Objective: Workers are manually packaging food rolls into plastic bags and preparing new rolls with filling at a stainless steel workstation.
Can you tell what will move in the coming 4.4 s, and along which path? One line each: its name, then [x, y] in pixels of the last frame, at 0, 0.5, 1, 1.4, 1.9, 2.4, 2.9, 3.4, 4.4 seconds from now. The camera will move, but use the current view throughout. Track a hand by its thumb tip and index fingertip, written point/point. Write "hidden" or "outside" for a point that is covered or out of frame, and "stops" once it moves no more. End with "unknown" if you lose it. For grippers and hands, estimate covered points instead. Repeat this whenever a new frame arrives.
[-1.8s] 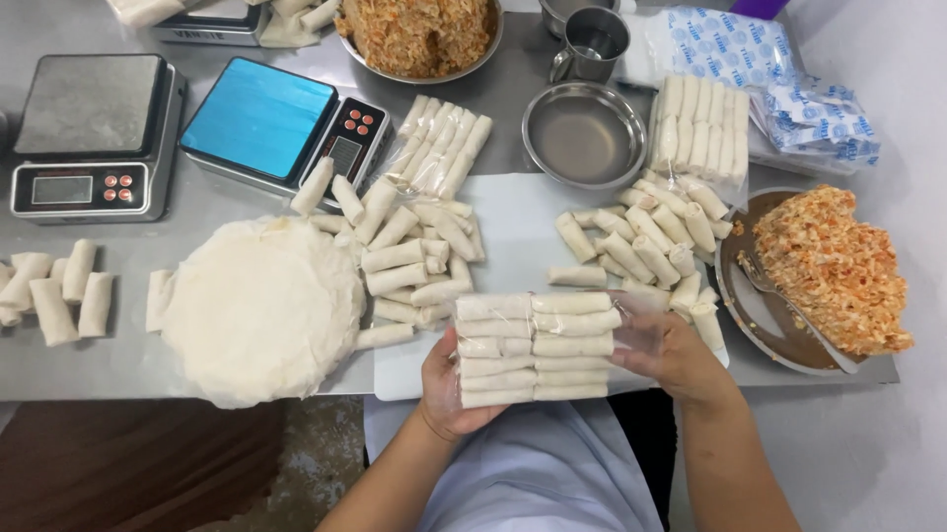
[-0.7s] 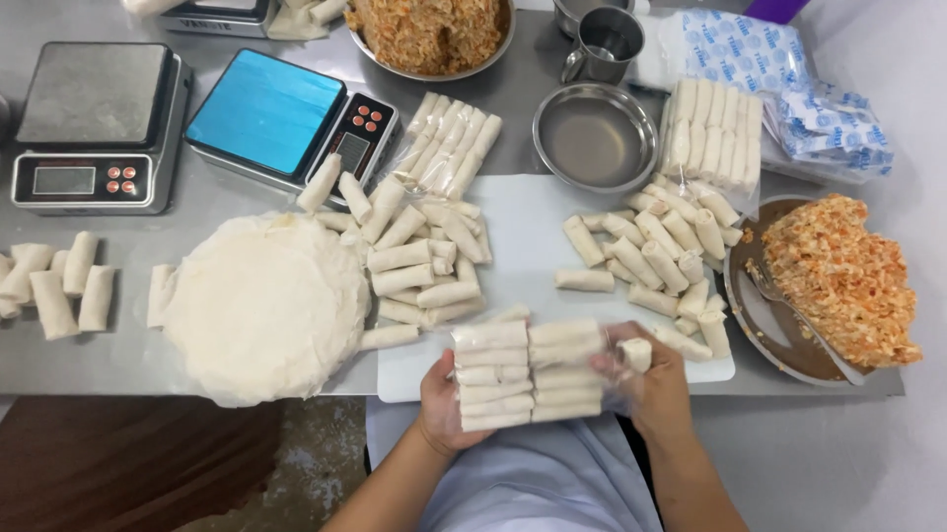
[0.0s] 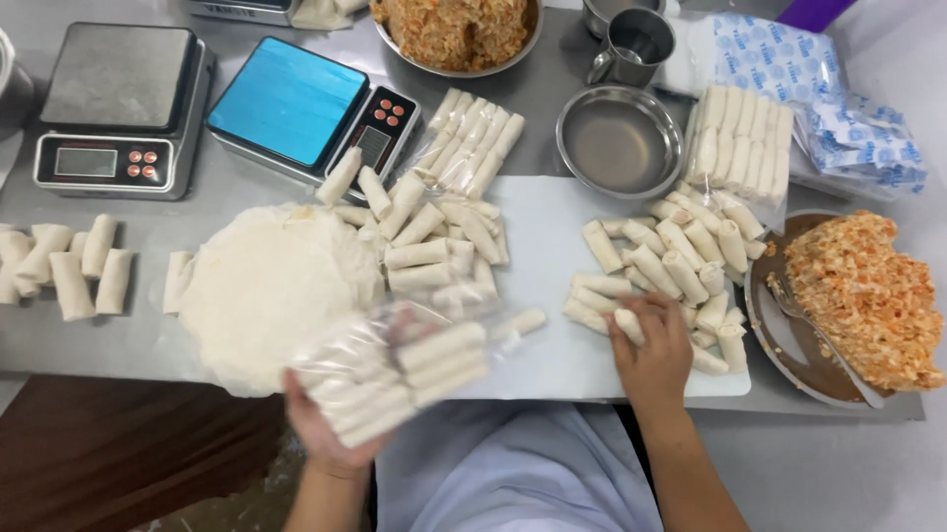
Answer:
clear bag filled with rolls: [400, 369] [236, 106] [266, 98] stops
white spring roll: [519, 324] [519, 324] [519, 324] [515, 325] [521, 206] [513, 250] [506, 294] [487, 229] hidden
white spring roll: [339, 174] [339, 174] [337, 160] [336, 148] [346, 218] [458, 370] [495, 363] [497, 340] [497, 340]
white spring roll: [405, 333] [405, 333] [405, 333] [405, 333] [405, 333] [405, 333] [405, 333] [409, 329] [392, 347]
left hand: [285, 359]/[373, 302] [154, 84]/[212, 65] [345, 156]/[325, 150] [341, 174]/[334, 136] [376, 219]/[369, 221] [463, 370]/[457, 355] [479, 370]/[487, 344] [438, 363]/[453, 332] [413, 348]/[393, 314]
right hand: [608, 318]/[625, 302] [568, 307]/[582, 278] [545, 275]/[574, 238] [507, 348]/[510, 307] [523, 199]/[522, 179] [337, 111]/[303, 70] [502, 310]/[506, 284] [496, 247]/[497, 219] [453, 269]/[457, 254]

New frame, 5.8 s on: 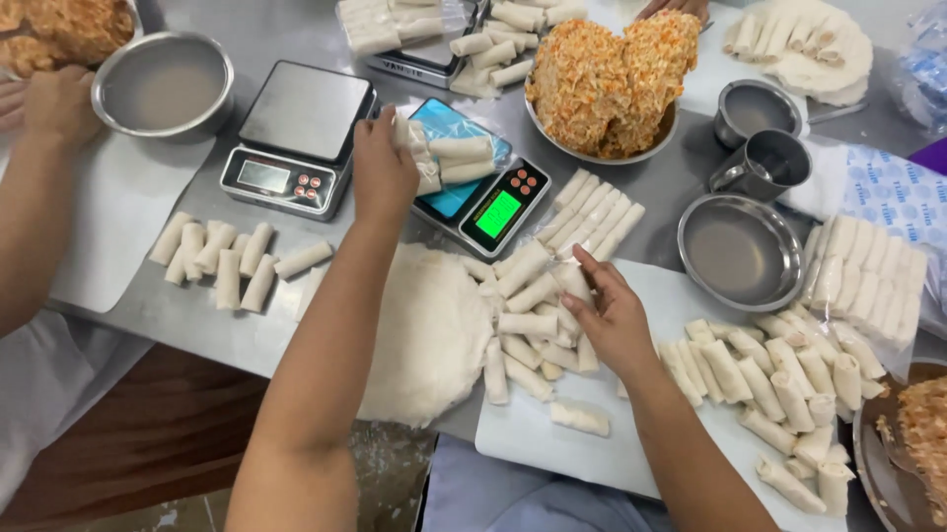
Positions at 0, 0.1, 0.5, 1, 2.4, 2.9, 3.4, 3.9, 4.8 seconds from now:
white spring roll: [410, 137] [407, 140] [401, 157] [401, 157] [415, 145] [511, 255] hidden hidden hidden
white spring roll: [574, 284] [562, 263] [487, 110] [389, 147] hidden [539, 237] stops
left hand: [401, 151]/[389, 113] [409, 161]/[388, 115] [366, 159]/[348, 124] [360, 169]/[360, 139] [421, 163]/[391, 126] [524, 279]/[499, 227] [578, 457]/[593, 415] [580, 399]/[596, 382] [586, 398]/[582, 371]
right hand: [567, 298]/[579, 248] [549, 276]/[565, 226] [482, 116]/[478, 91] [408, 155]/[392, 156] [457, 165]/[447, 135] [576, 267]/[576, 233] [661, 383]/[701, 349] [627, 380]/[651, 356] [650, 406]/[661, 398]

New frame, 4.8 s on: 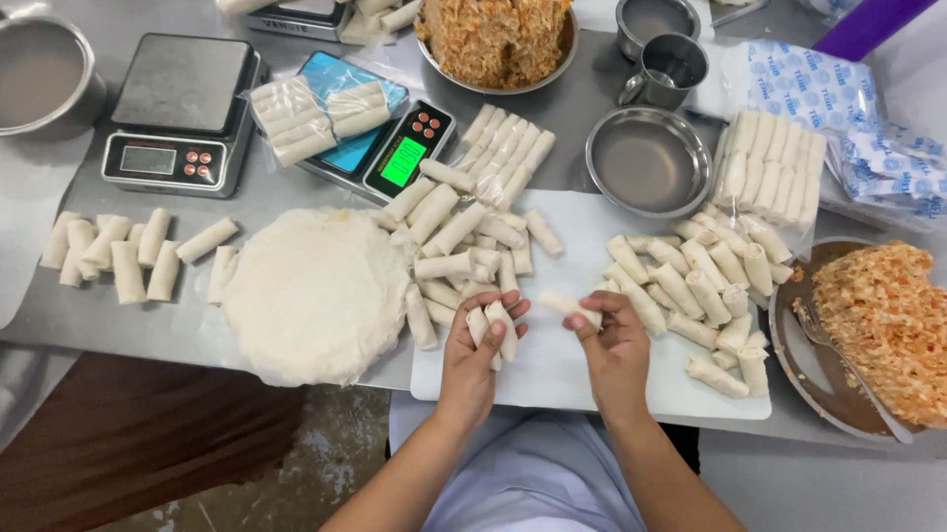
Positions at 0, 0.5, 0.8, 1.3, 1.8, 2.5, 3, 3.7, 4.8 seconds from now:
empty clear plastic bag: hidden hidden hidden hidden hidden [724, 74] [619, 276] [552, 273] [552, 273]
handful of white rolls: [493, 331] [514, 352] [526, 348] [545, 330] [551, 311] [560, 300] [408, 352] [474, 364] [563, 330]
left hand: [505, 321]/[501, 297] [524, 339]/[517, 311] [540, 335]/[532, 308] [572, 334]/[559, 299] [581, 317]/[556, 273] [589, 312]/[572, 277] [442, 357]/[388, 327] [496, 370]/[464, 330] [588, 339]/[560, 292]
right hand: [569, 319]/[579, 309] [580, 334]/[599, 320] [602, 328]/[614, 324] [620, 327]/[634, 300] [601, 303]/[595, 286] [748, 55]/[759, 49] [648, 255]/[612, 229] [507, 397]/[505, 356] [621, 349]/[647, 323]

